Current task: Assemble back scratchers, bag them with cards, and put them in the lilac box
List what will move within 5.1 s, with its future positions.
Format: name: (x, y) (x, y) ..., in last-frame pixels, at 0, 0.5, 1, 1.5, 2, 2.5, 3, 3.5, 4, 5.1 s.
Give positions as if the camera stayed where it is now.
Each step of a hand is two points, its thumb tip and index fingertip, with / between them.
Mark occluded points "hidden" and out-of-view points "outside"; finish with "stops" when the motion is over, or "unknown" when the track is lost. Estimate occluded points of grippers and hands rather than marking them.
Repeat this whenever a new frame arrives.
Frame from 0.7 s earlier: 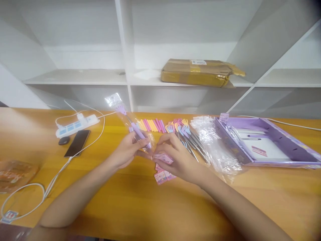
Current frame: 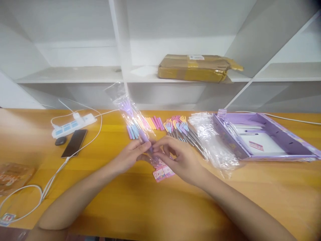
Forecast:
purple back scratcher in clear bag: (138, 127) (140, 127) (137, 125) (141, 127) (144, 130) (145, 168) (147, 173) (137, 169) (143, 178) (144, 189)
left hand: (151, 143)/(158, 147) (159, 158)/(160, 152) (155, 151)/(154, 145) (154, 156)/(156, 152) (157, 159)/(158, 149) (152, 200)/(155, 190) (152, 201)/(158, 193) (124, 146)/(126, 141) (134, 149)/(132, 140) (142, 147)/(139, 152)
right hand: (156, 152)/(155, 150) (155, 149)/(162, 142) (156, 151)/(159, 152) (156, 150)/(162, 157) (155, 155)/(155, 168) (153, 194)/(157, 209) (153, 196)/(153, 214) (147, 197)/(148, 203) (146, 202)/(150, 206) (171, 169)/(176, 168)

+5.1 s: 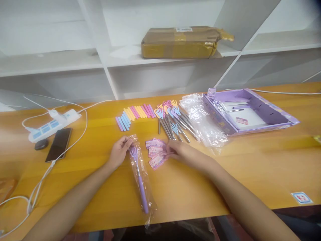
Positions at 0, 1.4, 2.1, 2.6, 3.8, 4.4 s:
purple back scratcher in clear bag: (140, 179) (149, 194) (151, 197) (153, 199) stops
pink label card: (159, 160) (149, 164) (154, 154) (158, 148) (155, 147) (154, 149)
left hand: (132, 138)/(131, 144) (143, 150)/(146, 146) (148, 163)/(149, 148) (152, 170)/(157, 153) (135, 152)/(152, 147) (134, 151)/(152, 146)
right hand: (165, 155)/(170, 154) (155, 168)/(152, 171) (158, 156)/(156, 157) (161, 146)/(161, 145) (159, 150)/(162, 151) (157, 152)/(161, 151)

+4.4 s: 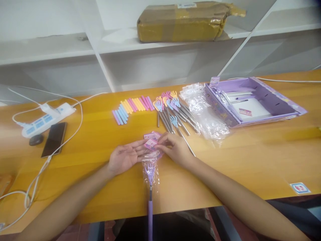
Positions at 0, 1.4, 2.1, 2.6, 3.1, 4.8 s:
purple back scratcher in clear bag: (150, 194) (150, 195) (149, 194) (148, 190) (145, 188) (245, 131)
pink label card: (151, 144) (149, 153) (150, 154) (150, 151) (147, 148) (268, 92)
left hand: (131, 146)/(149, 141) (135, 150)/(151, 140) (142, 153)/(151, 138) (148, 155)/(151, 141) (147, 153)/(150, 148) (153, 174)/(157, 173)
right hand: (155, 147)/(158, 146) (158, 150)/(150, 148) (154, 146)/(153, 138) (156, 143)/(153, 143) (155, 153)/(150, 153) (231, 147)/(221, 151)

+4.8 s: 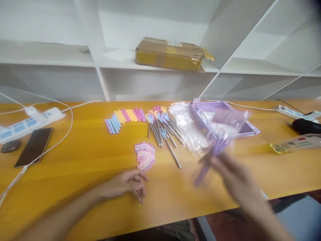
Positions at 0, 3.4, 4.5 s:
purple back scratcher in clear bag: (218, 146) (206, 117) (206, 117)
pink label card: (230, 118) (197, 100) (197, 100)
right hand: (209, 158)/(202, 162) (175, 134)/(175, 139) (175, 136)/(175, 140)

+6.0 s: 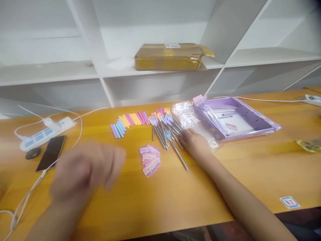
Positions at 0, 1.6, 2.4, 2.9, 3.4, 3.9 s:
metal rod with purple claw: hidden (210, 118) (206, 113) (192, 111) (189, 113) (162, 105)
purple handle grip: (114, 131) hidden (127, 134) (129, 122) (128, 128) (108, 116)
right hand: (182, 137)/(182, 135) (194, 116)/(188, 121) (207, 106)/(197, 117) (186, 106)/(176, 115) (181, 111)/(172, 120) (181, 114)/(188, 82)

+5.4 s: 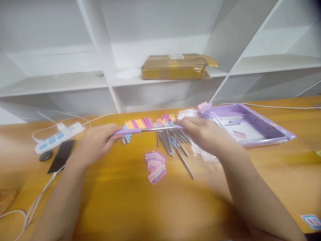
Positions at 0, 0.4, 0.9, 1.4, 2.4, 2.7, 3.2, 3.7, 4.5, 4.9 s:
metal rod with purple claw: (168, 128) (169, 132) (169, 135) (171, 136) (165, 137) (158, 138) (152, 143) (155, 142) (154, 138) (157, 126)
purple handle grip: (127, 132) (131, 134) (133, 136) (137, 137) (135, 138) (130, 135) (132, 143) hidden hidden (117, 128)
left hand: (123, 134)/(122, 136) (127, 137)/(127, 137) (131, 139)/(130, 137) (134, 141)/(133, 139) (133, 140)/(132, 139) (129, 138)/(126, 140) (137, 146)/(133, 144) (137, 144)/(139, 141) (131, 139)/(130, 139) (120, 129)/(120, 130)
right hand: (188, 129)/(178, 131) (183, 133)/(182, 139) (183, 134)/(180, 140) (188, 137)/(180, 140) (183, 138)/(176, 142) (165, 141)/(165, 144) (157, 143)/(161, 145) (161, 148)/(159, 143) (164, 139)/(159, 140) (175, 125)/(171, 126)

